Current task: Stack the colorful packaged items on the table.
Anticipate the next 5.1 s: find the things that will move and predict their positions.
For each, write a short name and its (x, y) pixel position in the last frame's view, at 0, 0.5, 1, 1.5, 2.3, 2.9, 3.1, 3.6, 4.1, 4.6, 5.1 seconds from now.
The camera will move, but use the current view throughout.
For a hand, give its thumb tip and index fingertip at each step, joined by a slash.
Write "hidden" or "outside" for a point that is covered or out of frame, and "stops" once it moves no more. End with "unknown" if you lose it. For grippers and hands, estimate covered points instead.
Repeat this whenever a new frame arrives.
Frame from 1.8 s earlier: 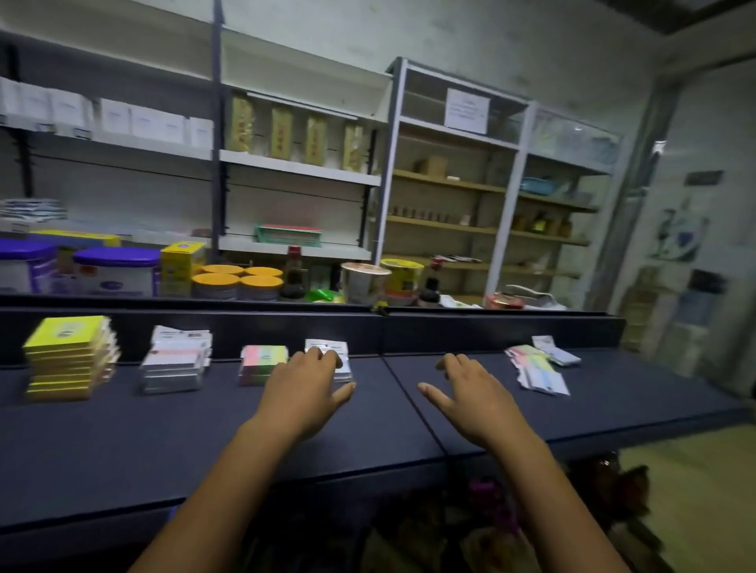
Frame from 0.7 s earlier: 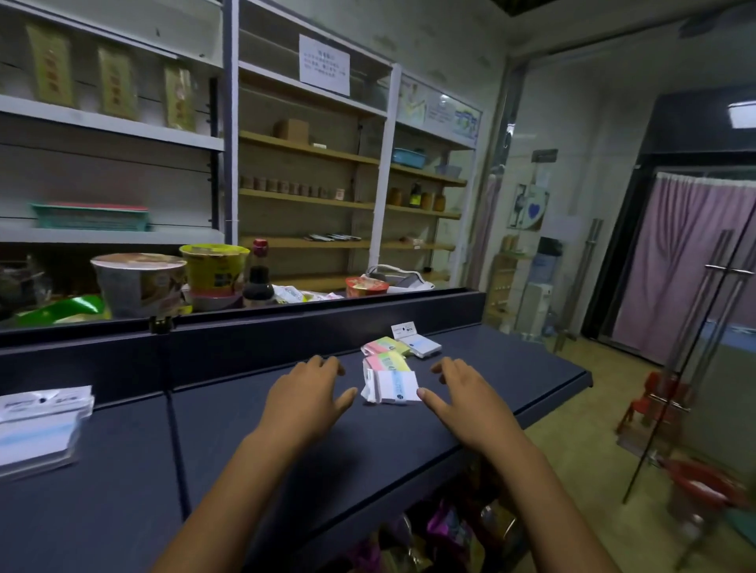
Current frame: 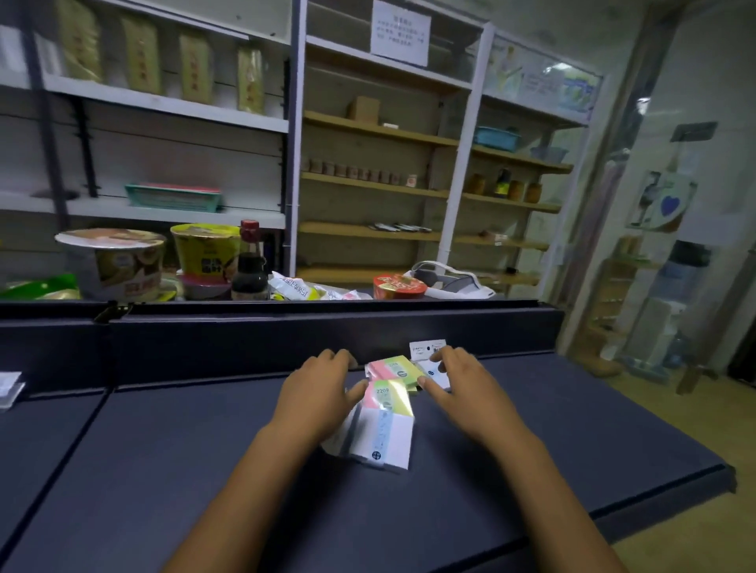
pink, green and yellow sticky note pack: (387, 397) (388, 399) (386, 392) (362, 350) (350, 339) (348, 338) (346, 336) (335, 356) (157, 460) hidden hidden
pink, green and yellow sticky note pack: (395, 371) (395, 371) (395, 371) (394, 372) (391, 371) (388, 367) (392, 358) (398, 354) (343, 429) (66, 571) outside
left hand: (368, 375)/(354, 357) (380, 388)/(360, 370) (371, 383)/(368, 371) (343, 333)/(340, 327) (339, 346)/(326, 316) (339, 350)/(323, 316) (337, 354)/(317, 314) (323, 376)/(298, 344) (132, 501)/(126, 455) unknown
right hand: (420, 375)/(430, 356) (418, 347)/(423, 336) (408, 344)/(411, 334) (406, 357)/(410, 347) (392, 375)/(401, 361) (395, 382)/(403, 352) (407, 365)/(411, 345) (411, 368)/(421, 350) (356, 468)/(378, 427) outside/(131, 555) outside

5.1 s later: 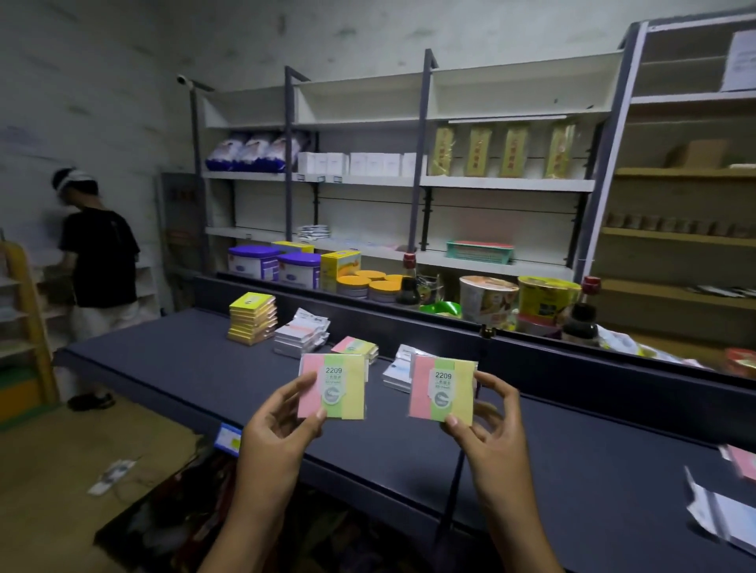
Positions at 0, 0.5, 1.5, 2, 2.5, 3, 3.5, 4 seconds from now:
pink, green and yellow sticky note pack: (332, 386) (308, 342) (333, 301) (341, 301) (345, 310) (358, 331) (364, 340) (363, 339)
pink, green and yellow sticky note pack: (442, 390) (396, 342) (358, 309) (343, 330) (344, 335) (342, 341) hidden hidden
left hand: (325, 413)/(317, 375) (298, 359)/(293, 331) (317, 309)/(316, 290) (324, 306)/(323, 289) (326, 312)/(327, 296) (340, 331)/(344, 313) (344, 336)/(351, 325) (341, 328)/(344, 323)
right hand: (446, 418)/(471, 377) (400, 364)/(412, 334) (362, 322)/(372, 304) (347, 340)/(357, 327) (352, 340)/(361, 335) (377, 340)/(392, 341) (377, 339)/(390, 339) (383, 350)/(396, 349)

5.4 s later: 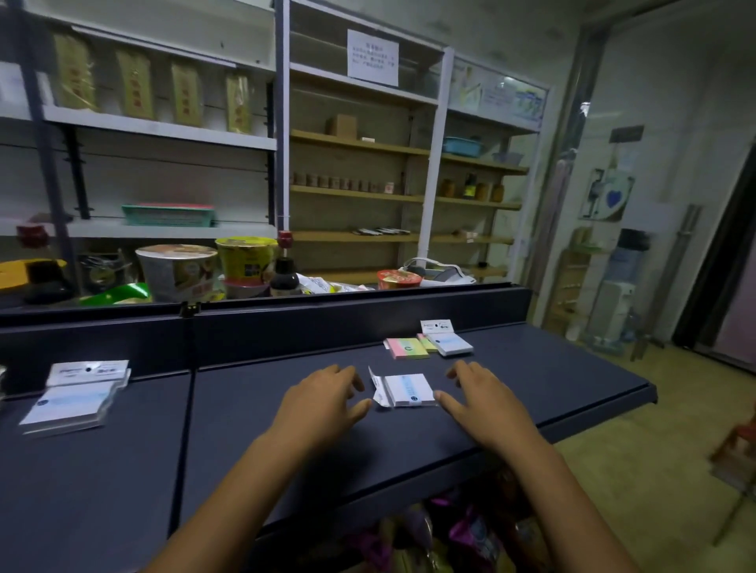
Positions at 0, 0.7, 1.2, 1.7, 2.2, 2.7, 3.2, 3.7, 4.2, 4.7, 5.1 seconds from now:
pink, green and yellow sticky note pack: (406, 347) (406, 347) (406, 347) (406, 347) (406, 347) (405, 348) (406, 326) (414, 321) (415, 359) (331, 436) (197, 430)
white sticky note pack with blue band: (408, 389) (408, 389) (410, 387) (398, 358) (373, 342) (373, 342) (362, 332) (368, 338) (348, 386) (153, 550) outside
left hand: (373, 395)/(363, 380) (398, 389)/(369, 368) (410, 393)/(379, 378) (379, 340)/(387, 337) (355, 319)/(355, 321) (367, 330)/(359, 326) (353, 338)/(355, 319) (356, 333)/(340, 326) (355, 417)/(334, 367) outside/(109, 517) outside
right hand: (434, 387)/(446, 372) (438, 349)/(444, 340) (424, 343)/(425, 334) (428, 322)/(429, 315) (412, 329)/(410, 322) (414, 355)/(409, 331) (415, 343)/(417, 311) (424, 340)/(428, 295) (426, 393)/(434, 343) (342, 492)/(354, 411) (205, 487)/(216, 400)

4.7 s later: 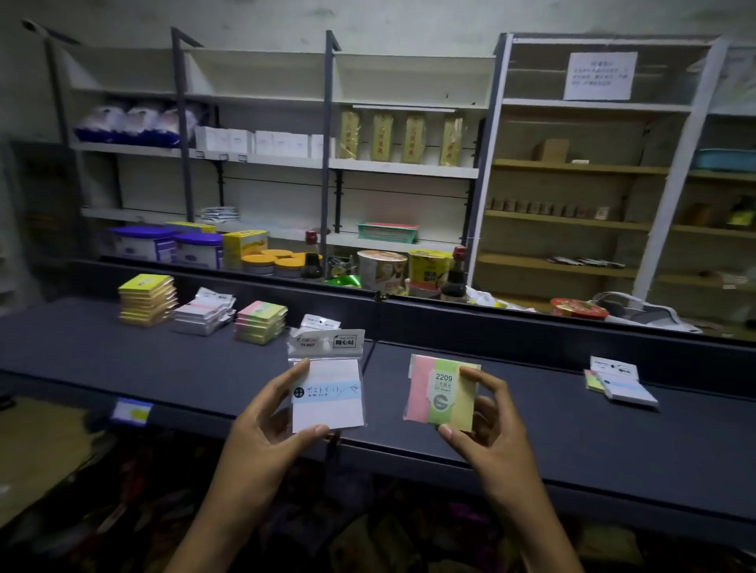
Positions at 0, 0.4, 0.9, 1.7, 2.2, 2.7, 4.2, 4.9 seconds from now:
pink, green and yellow sticky note pack: (442, 392) (362, 356) (323, 318) (273, 286) (273, 288) (268, 308) stops
white sticky note pack with blue band: (327, 391) (248, 360) (212, 315) (204, 287) (215, 275) (217, 277) (316, 336) (317, 334)
left hand: (328, 434)/(314, 364) (248, 398)/(232, 341) (212, 342)/(195, 298) (195, 304)/(189, 273) (204, 289)/(199, 264) (204, 290)/(199, 263) (303, 333)/(305, 315) (299, 325)/(303, 317)
right hand: (439, 431)/(458, 374) (357, 387)/(373, 336) (316, 341)/(330, 300) (257, 300)/(269, 270) (256, 296)/(266, 274) (253, 307)/(259, 295) (340, 313)/(351, 310) (344, 330)/(355, 326)

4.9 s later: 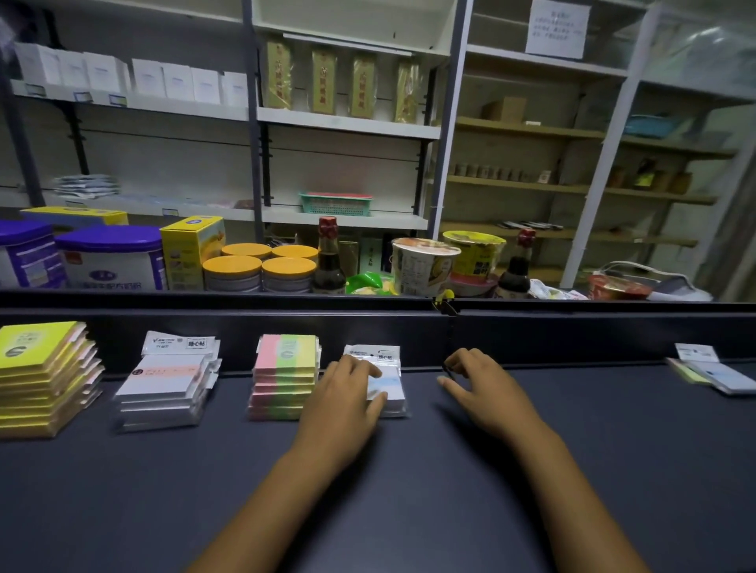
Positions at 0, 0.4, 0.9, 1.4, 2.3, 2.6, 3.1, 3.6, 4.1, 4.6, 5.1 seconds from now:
white sticky note pack with blue band: (721, 375) (721, 375) (721, 375) (721, 375) (721, 375) (721, 375) (721, 377) (700, 375) (686, 319) stops
pink, green and yellow sticky note pack: (688, 372) (688, 372) (688, 372) (688, 372) (688, 372) (688, 372) (688, 372) (688, 372) (688, 372) (700, 372) (709, 353)
left hand: (384, 384)/(380, 366) (489, 408)/(471, 387) outside/(747, 434) outside (739, 371)/(715, 362) (740, 370)/(698, 361) (740, 375)/(700, 365) (698, 371)/(688, 369) (687, 326)/(681, 322) stops
right hand: (440, 373)/(446, 362) (555, 407)/(561, 388) outside outside outside (744, 348)/(739, 341) (736, 337)/(731, 331) (740, 339)/(733, 332) (733, 356)/(725, 349) (741, 389)/(718, 360) (746, 369)/(734, 325)

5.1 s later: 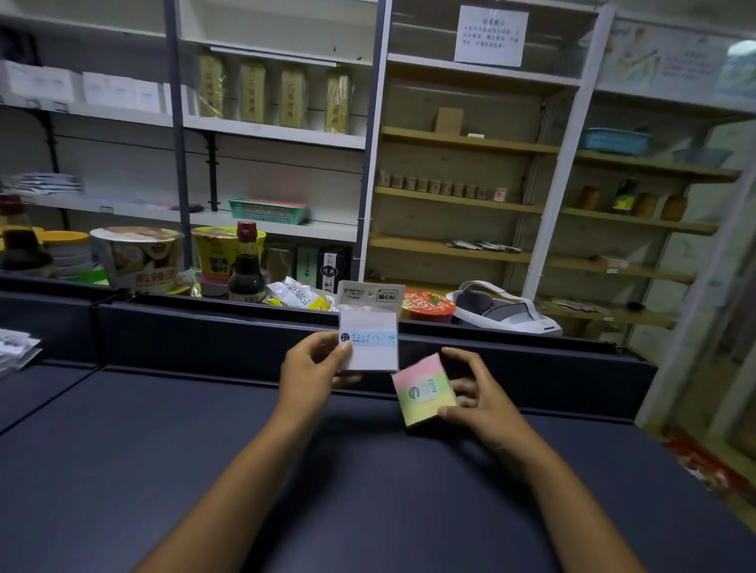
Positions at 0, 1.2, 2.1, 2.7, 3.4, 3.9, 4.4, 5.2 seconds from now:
white sticky note pack with blue band: (369, 339) outside outside outside outside outside outside outside
pink, green and yellow sticky note pack: (424, 390) outside outside outside outside outside outside outside
left hand: (346, 345)/(349, 339) outside unknown
right hand: (440, 415)/(440, 355) outside/(162, 552) outside outside outside outside outside/(9, 319) outside/(7, 337)

